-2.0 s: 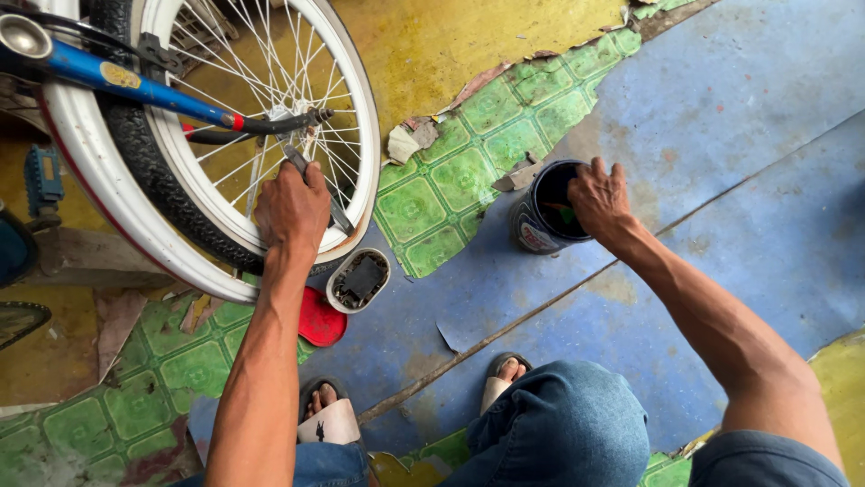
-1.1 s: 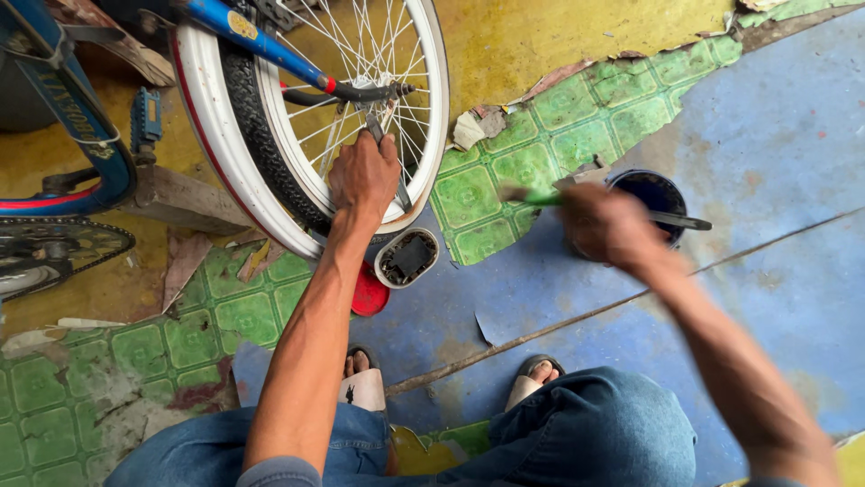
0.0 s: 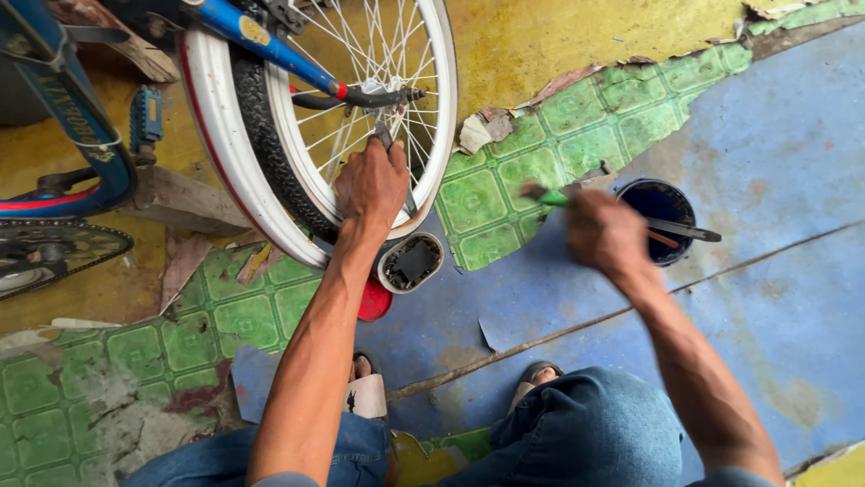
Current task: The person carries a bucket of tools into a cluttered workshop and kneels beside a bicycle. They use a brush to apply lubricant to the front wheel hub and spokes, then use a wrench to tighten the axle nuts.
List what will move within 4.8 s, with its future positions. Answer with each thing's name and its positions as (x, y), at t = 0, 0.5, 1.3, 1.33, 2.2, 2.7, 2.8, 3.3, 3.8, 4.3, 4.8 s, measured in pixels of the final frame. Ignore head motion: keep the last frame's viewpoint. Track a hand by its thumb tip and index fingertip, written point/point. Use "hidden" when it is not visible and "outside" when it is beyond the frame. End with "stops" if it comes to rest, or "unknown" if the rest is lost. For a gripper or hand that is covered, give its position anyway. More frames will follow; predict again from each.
green-handled brush: (547, 196) (628, 236) stops
flat metal tire lever: (397, 168) (397, 165) (391, 169) (390, 167) (386, 170) (383, 166) (383, 165) (387, 134) (388, 139) (386, 137) (381, 126)
flat metal tire lever: (672, 227) (672, 227) hidden hidden (517, 234) (428, 198) (427, 194) (410, 199) (423, 202) (427, 253) (418, 257)
left hand: (400, 142)/(387, 153) (401, 142)/(386, 150) (395, 144)/(380, 155) (395, 143)/(380, 154) (389, 142)/(375, 159) (387, 140)/(373, 157) (387, 141)/(372, 156) (384, 173)/(369, 136) (383, 179)/(359, 155) (381, 179)/(362, 128) (380, 203)/(365, 196)
right hand: (575, 214)/(574, 214) (491, 242)/(498, 219) (623, 209)/(622, 201) (628, 218)/(637, 210) (530, 253)/(533, 244) (405, 207)/(401, 204) (401, 205)/(398, 204) (387, 213)/(385, 222) (422, 220)/(409, 224) (432, 261)/(431, 255) (421, 266)/(420, 260)

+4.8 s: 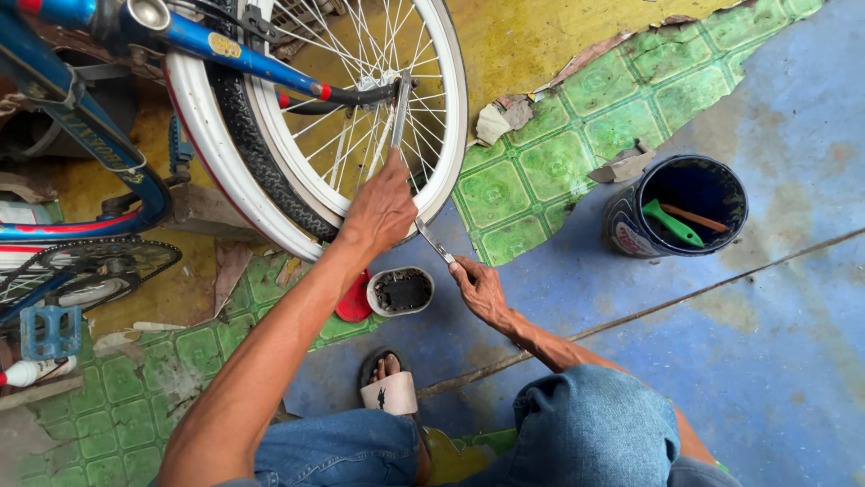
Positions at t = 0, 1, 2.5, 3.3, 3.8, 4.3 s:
flat metal tire lever: (447, 257) (449, 260) (443, 249) (462, 246) (471, 214) (442, 168)
left hand: (402, 205)/(389, 200) (407, 233)/(391, 230) (405, 226)/(396, 225) (406, 231)/(394, 229) (404, 234)/(395, 229) (409, 233)/(401, 230)
right hand: (452, 265)/(452, 259) (453, 269)/(453, 263) (447, 257)/(449, 247) (460, 248)/(465, 248) (471, 219)/(485, 216) (452, 168)/(439, 154)

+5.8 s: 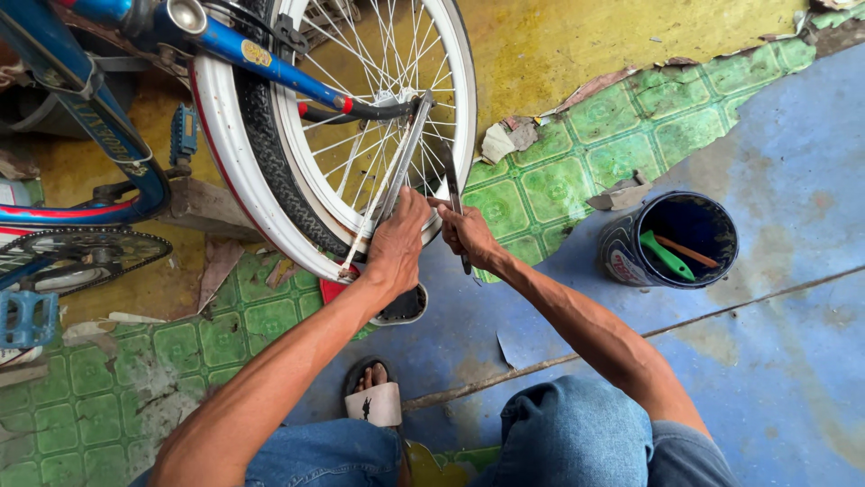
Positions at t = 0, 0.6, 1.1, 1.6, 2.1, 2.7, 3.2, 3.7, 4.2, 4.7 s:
flat metal tire lever: (407, 156) (409, 158) (389, 169) stops
flat metal tire lever: (456, 206) (450, 213) (471, 251) (459, 260) (451, 259) (446, 256) (443, 258) stops
left hand: (408, 251)/(405, 209) (409, 247)/(426, 205) (424, 251)/(395, 228) (416, 237)/(401, 230) (410, 234)/(402, 234) (411, 238)/(401, 236) (407, 237)/(399, 237) (409, 236)/(401, 235) (408, 234)/(401, 237) (414, 245)/(399, 238)
right hand: (442, 208)/(428, 203) (435, 212)/(418, 209) (472, 257)/(473, 265) (465, 271)/(463, 253) (455, 268)/(454, 251) (451, 264)/(451, 249) (446, 267)/(448, 252) (441, 262)/(443, 249) stops

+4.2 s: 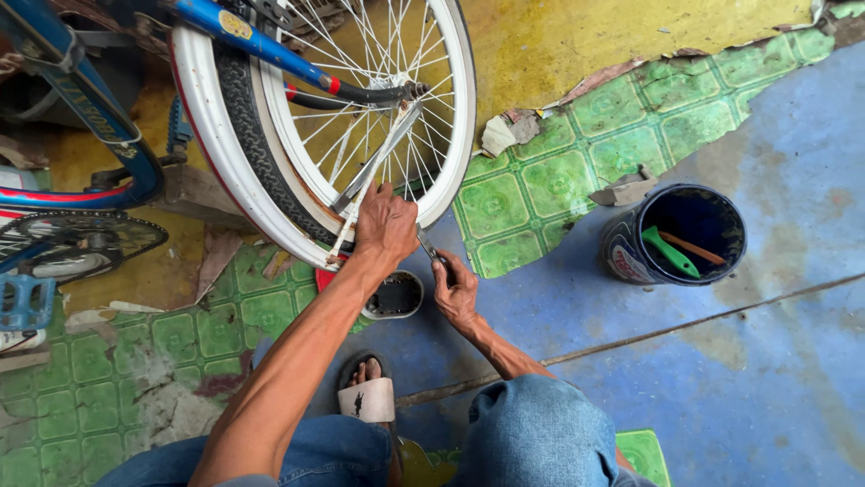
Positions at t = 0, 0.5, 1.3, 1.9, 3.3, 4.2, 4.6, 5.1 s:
flat metal tire lever: (434, 256) (433, 256) (465, 231) (440, 186) (439, 150) (481, 172) (483, 246) (468, 250)
white-rimmed bicycle front wheel: (372, 95) (372, 91) (380, 93) (387, 94) (392, 99) (383, 98) (382, 96) (376, 96)
left hand: (403, 228)/(396, 231) (409, 240)/(394, 232) (406, 235)/(403, 227) (410, 223)/(409, 228) (417, 227)/(411, 223) (406, 232)/(400, 210) (428, 244)/(426, 203) (427, 221)/(420, 211)
right hand: (435, 260)/(437, 248) (433, 257)/(436, 245) (463, 242)/(468, 234) (448, 190)/(456, 188) (411, 142)/(413, 153) (465, 156)/(472, 164) (471, 231)/(477, 232) (463, 252)/(470, 242)

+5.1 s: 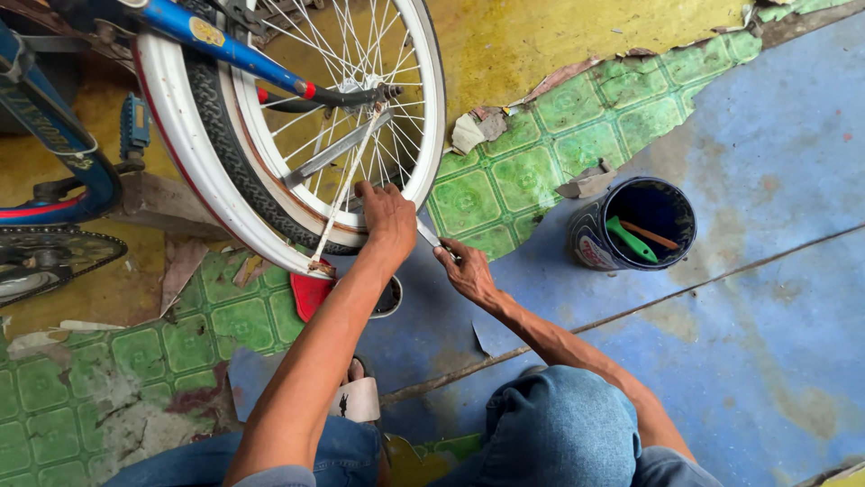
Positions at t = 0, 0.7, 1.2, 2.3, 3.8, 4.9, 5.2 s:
flat metal tire lever: (441, 246) (425, 244) (420, 246) (409, 253) (424, 258) (406, 254) (409, 252)
left hand: (399, 221)/(391, 211) (398, 231)/(389, 216) (394, 230)/(387, 217) (382, 243)/(374, 227) (378, 232)/(377, 221) (375, 245)/(376, 236) (381, 237)/(382, 229)
right hand: (436, 249)/(442, 239) (419, 242)/(422, 233) (414, 242)/(417, 234) (402, 251)/(405, 240) (423, 258)/(424, 257) (399, 252)/(402, 241) (404, 254)/(407, 246)

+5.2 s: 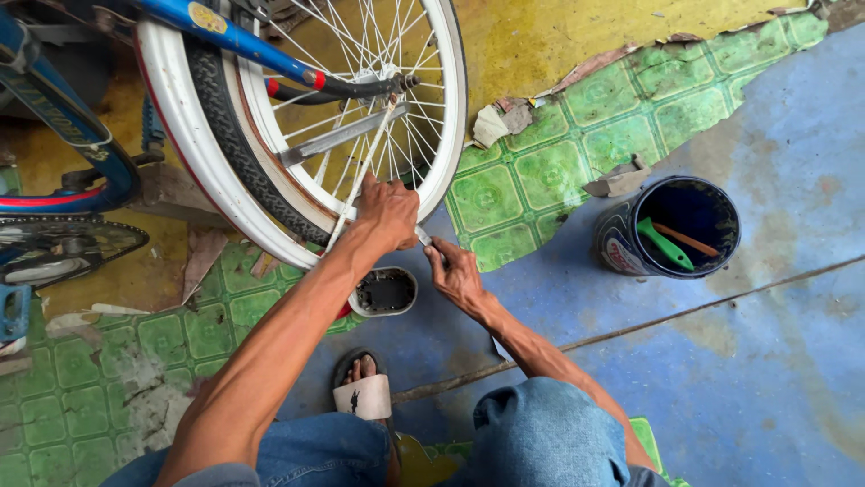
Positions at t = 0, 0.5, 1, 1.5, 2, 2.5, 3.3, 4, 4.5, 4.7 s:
flat metal tire lever: (431, 248) (436, 246) (443, 228) (447, 239) (429, 251) (420, 253) (428, 253) (420, 252) stops
left hand: (403, 231)/(404, 223) (391, 233)/(396, 225) (395, 229)/(397, 223) (394, 223)/(396, 221) (382, 226)/(389, 223) (380, 225)/(388, 223) (395, 236)/(397, 221) stops
right hand: (426, 249)/(429, 241) (431, 246)/(432, 242) (438, 228)/(443, 229) (440, 237)/(443, 238) (422, 248)/(426, 240) (411, 247)/(412, 239) (422, 250)/(426, 242) (414, 251)/(415, 243) stops

